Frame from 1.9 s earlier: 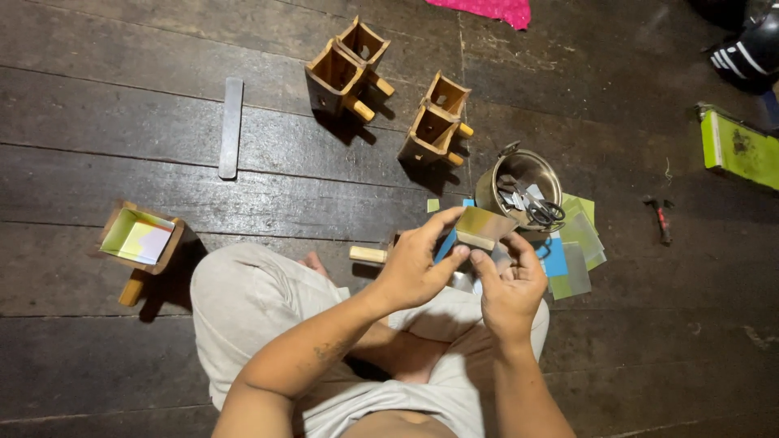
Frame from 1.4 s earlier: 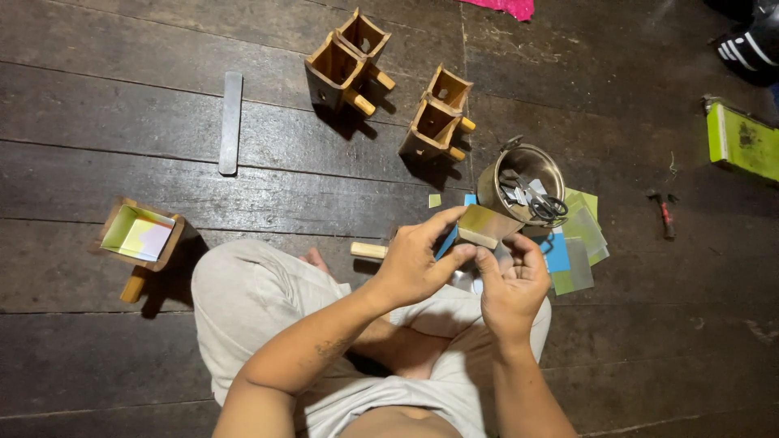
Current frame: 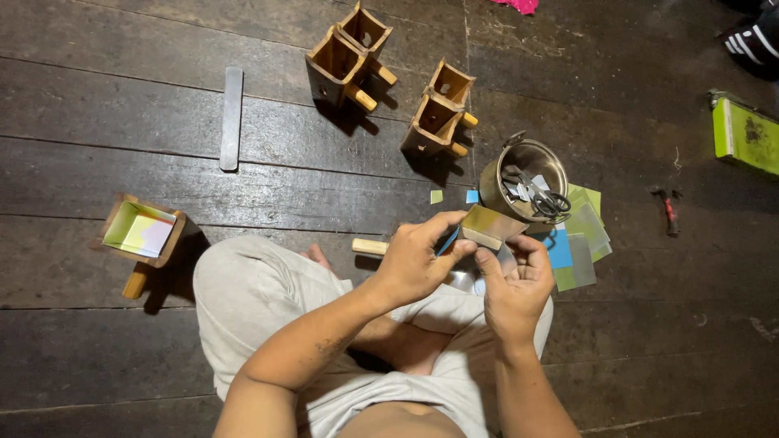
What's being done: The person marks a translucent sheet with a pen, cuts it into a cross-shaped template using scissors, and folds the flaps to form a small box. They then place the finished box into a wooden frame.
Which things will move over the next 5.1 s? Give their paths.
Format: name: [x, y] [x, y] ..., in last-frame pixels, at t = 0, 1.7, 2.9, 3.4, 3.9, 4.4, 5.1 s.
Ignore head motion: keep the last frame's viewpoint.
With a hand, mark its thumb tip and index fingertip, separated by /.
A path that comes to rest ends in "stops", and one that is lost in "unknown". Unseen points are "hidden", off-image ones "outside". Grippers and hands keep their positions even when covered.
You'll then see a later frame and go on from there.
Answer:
small translucent folded box: [486, 235] [472, 238] [451, 269] [472, 243] [420, 259] [423, 260] [418, 255]
wooden box frame with peg handle: [403, 243] [403, 243] [403, 243] [403, 243] [403, 243] [403, 264] [407, 265]
small metal stapler: hidden hidden [510, 279] [500, 271] [483, 316] [478, 310] [470, 303]
left hand: [476, 247]/[472, 224] [459, 266]/[458, 239] [422, 206]/[470, 215] [453, 247]/[460, 215] [408, 247]/[419, 242] [409, 242]/[421, 235] [443, 289]/[434, 238]
right hand: [476, 250]/[510, 236] [494, 254]/[475, 240] [498, 276]/[506, 241] [483, 260]/[484, 266] [467, 308]/[471, 307] [463, 303]/[468, 303] [453, 297]/[459, 297]

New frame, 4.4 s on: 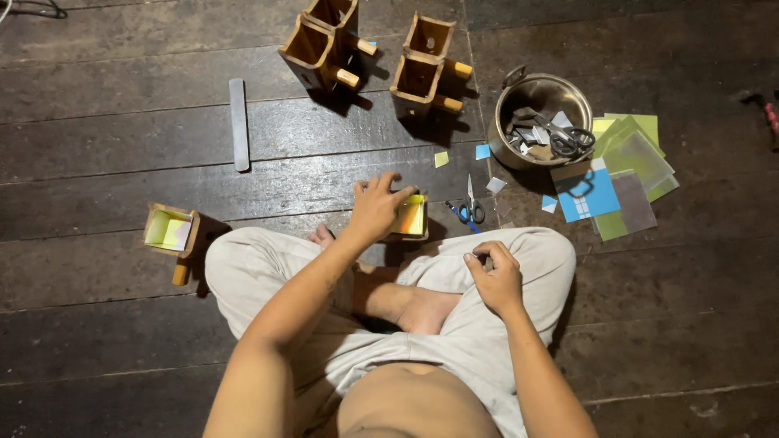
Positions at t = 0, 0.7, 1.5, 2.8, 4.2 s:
small translucent folded box: [408, 215] [406, 211] [404, 207] [100, 219] [118, 205]
wooden box frame with peg handle: [405, 223] [407, 224] [400, 215] [103, 230] [124, 199]
wooden box frame with peg handle: [415, 86] [415, 86] [415, 86] [415, 86] [400, 133]
small metal stapler: [484, 262] [476, 255] [483, 261] [467, 252] hidden
left hand: [401, 199]/[415, 191] [444, 243]/[434, 192] [398, 235]/[420, 178] [136, 222]/[82, 210] [384, 123]/[388, 110]
right hand: [466, 256]/[473, 255] [457, 251]/[465, 250] [462, 257]/[470, 255] [452, 251]/[460, 245] [550, 195]/[566, 189]

